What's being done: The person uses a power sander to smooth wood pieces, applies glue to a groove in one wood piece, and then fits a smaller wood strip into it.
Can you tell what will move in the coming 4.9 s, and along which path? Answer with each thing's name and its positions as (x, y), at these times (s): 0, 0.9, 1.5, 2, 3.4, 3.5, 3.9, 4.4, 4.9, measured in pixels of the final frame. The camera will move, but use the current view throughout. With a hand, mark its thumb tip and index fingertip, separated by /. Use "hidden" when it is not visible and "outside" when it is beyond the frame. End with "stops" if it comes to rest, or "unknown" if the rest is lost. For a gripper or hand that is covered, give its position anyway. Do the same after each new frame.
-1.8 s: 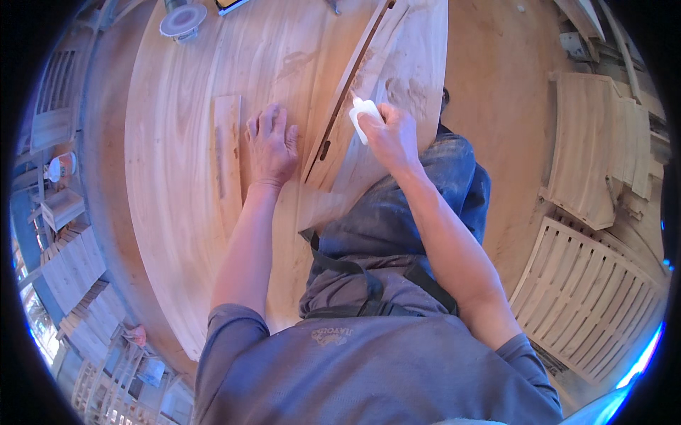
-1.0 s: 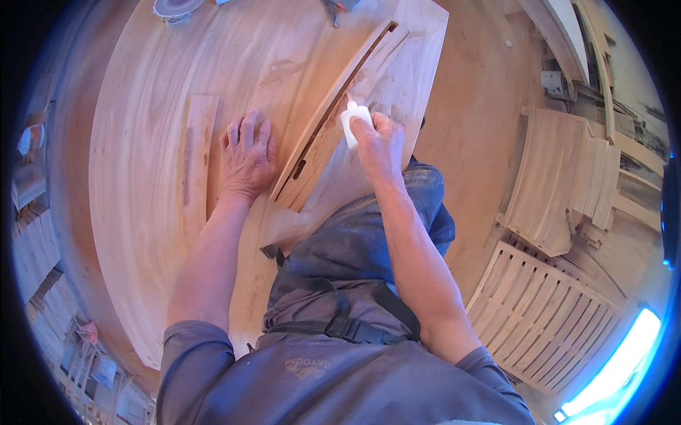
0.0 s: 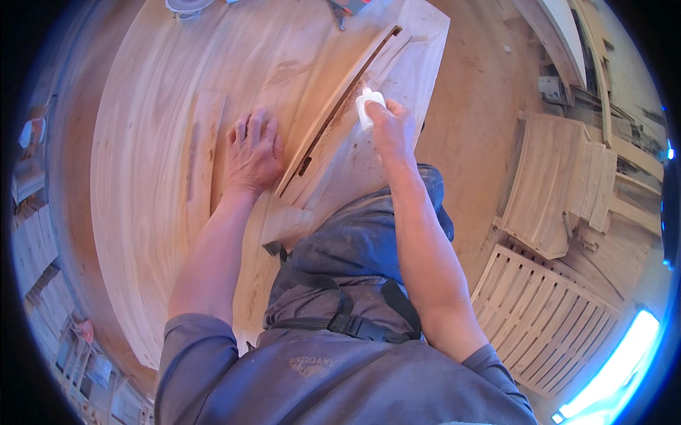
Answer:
white glue bottle: (370, 107) (341, 168) (335, 183) (345, 169) (370, 163) (372, 163) (375, 163) (366, 165) (398, 156)
long grooved wood piece: (338, 113) (338, 113) (338, 113) (338, 113) (330, 117) (332, 116) (334, 117) (340, 95) (341, 69)
right hand: (369, 103)/(365, 112) (340, 162)/(346, 173) (332, 178)/(341, 185) (342, 164)/(346, 171) (364, 166)/(367, 156) (365, 167)/(368, 156) (366, 166)/(371, 156) (361, 169)/(367, 162) (390, 155)/(395, 151)

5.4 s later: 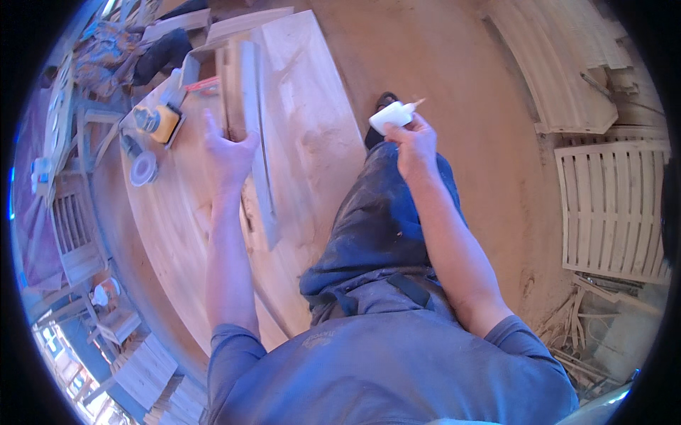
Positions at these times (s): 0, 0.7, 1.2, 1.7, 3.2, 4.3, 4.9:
white glue bottle: (392, 117) (387, 160) (310, 212) (329, 181) (312, 114) stops
long grooved wood piece: (248, 143) (270, 179) (259, 194) (267, 176) (261, 195) stops
left hand: (258, 129)/(224, 110) (242, 190)/(258, 180) (243, 170)/(257, 146) (266, 171)/(243, 168) (216, 150)/(200, 148) stops
right hand: (386, 126)/(390, 113) (380, 163)/(383, 151) (306, 222)/(306, 206) (336, 187)/(336, 178) (231, 68)/(235, 68) (271, 116)/(249, 109) (292, 138)/(261, 117)

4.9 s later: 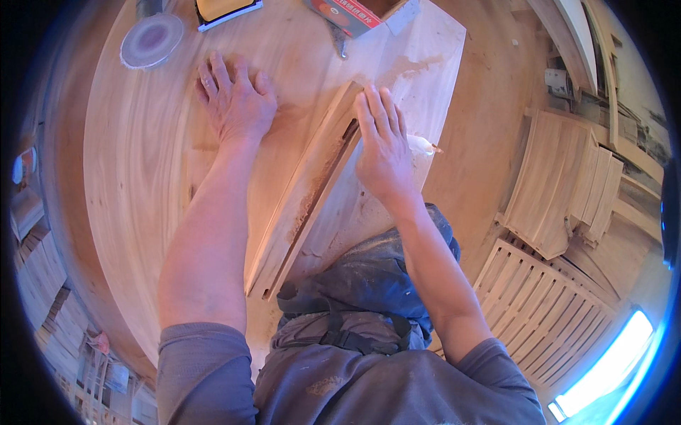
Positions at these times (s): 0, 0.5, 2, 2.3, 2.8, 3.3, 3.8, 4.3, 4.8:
white glue bottle: (421, 146) (421, 146) (421, 146) (421, 146) (421, 146) (421, 146) (421, 146) (418, 121) (398, 151)
right hand: (375, 143)/(365, 98) (366, 145)/(359, 101) (367, 144)/(368, 100) (366, 141)/(371, 96) (358, 155)/(357, 116) (358, 157)/(360, 117) (386, 187)/(393, 153) (410, 133)/(430, 127) (398, 147)/(390, 148)

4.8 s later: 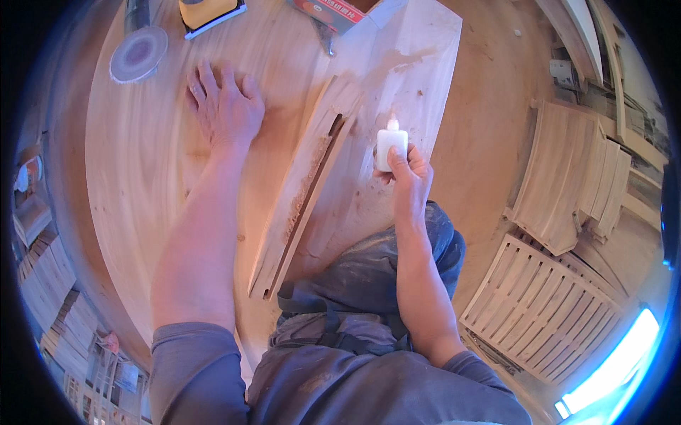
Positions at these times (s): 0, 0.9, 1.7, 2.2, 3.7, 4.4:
white glue bottle: (392, 148) (378, 142) (383, 136) (388, 128) (379, 144) (382, 141)
right hand: (393, 143)/(385, 145) (379, 140)/(378, 146) (383, 134)/(382, 142) (388, 127)/(386, 130) (379, 142)/(383, 152) (381, 140)/(383, 148)

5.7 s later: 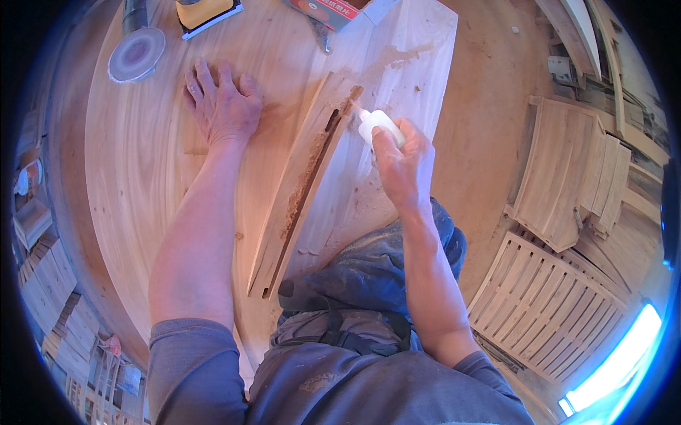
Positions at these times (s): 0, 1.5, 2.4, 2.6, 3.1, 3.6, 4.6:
white glue bottle: (381, 130) (379, 134) (415, 107) (412, 100) (412, 108) (408, 109) hidden
left hand: (244, 76)/(223, 62) (244, 75)/(225, 61) (235, 81)/(215, 65) (230, 81)/(209, 66) (223, 86)/(205, 71) (235, 84)/(217, 68) (249, 89)/(229, 73)
right hand: (379, 130)/(384, 138) (377, 134)/(376, 140) (412, 112)/(420, 107) (409, 100)/(416, 97) (404, 115)/(411, 106) (406, 115)/(416, 105) (351, 6)/(346, 6)

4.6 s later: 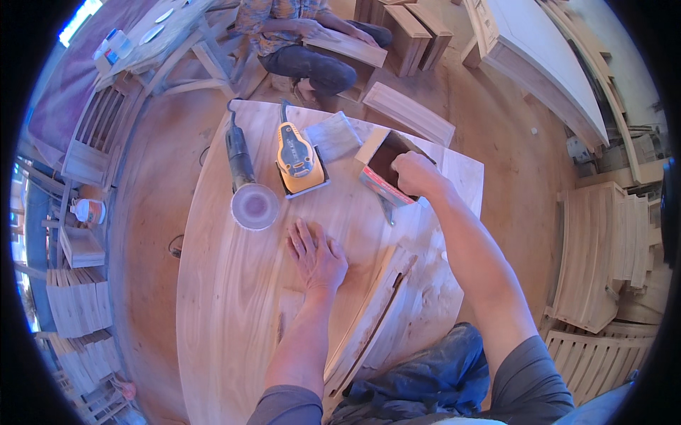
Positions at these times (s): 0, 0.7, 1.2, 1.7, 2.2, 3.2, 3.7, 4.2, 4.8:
white glue bottle: hidden (452, 260) (452, 260) (452, 260) (452, 260) (452, 260) (452, 260) (452, 260) (437, 276)
right hand: (405, 179)/(401, 177) (423, 280)/(424, 275) (417, 266)/(415, 263) (421, 251)/(419, 245) (422, 248)/(418, 244) (422, 279)/(416, 249) (422, 284)/(410, 254) (423, 301)/(421, 289) (432, 276)/(436, 270)

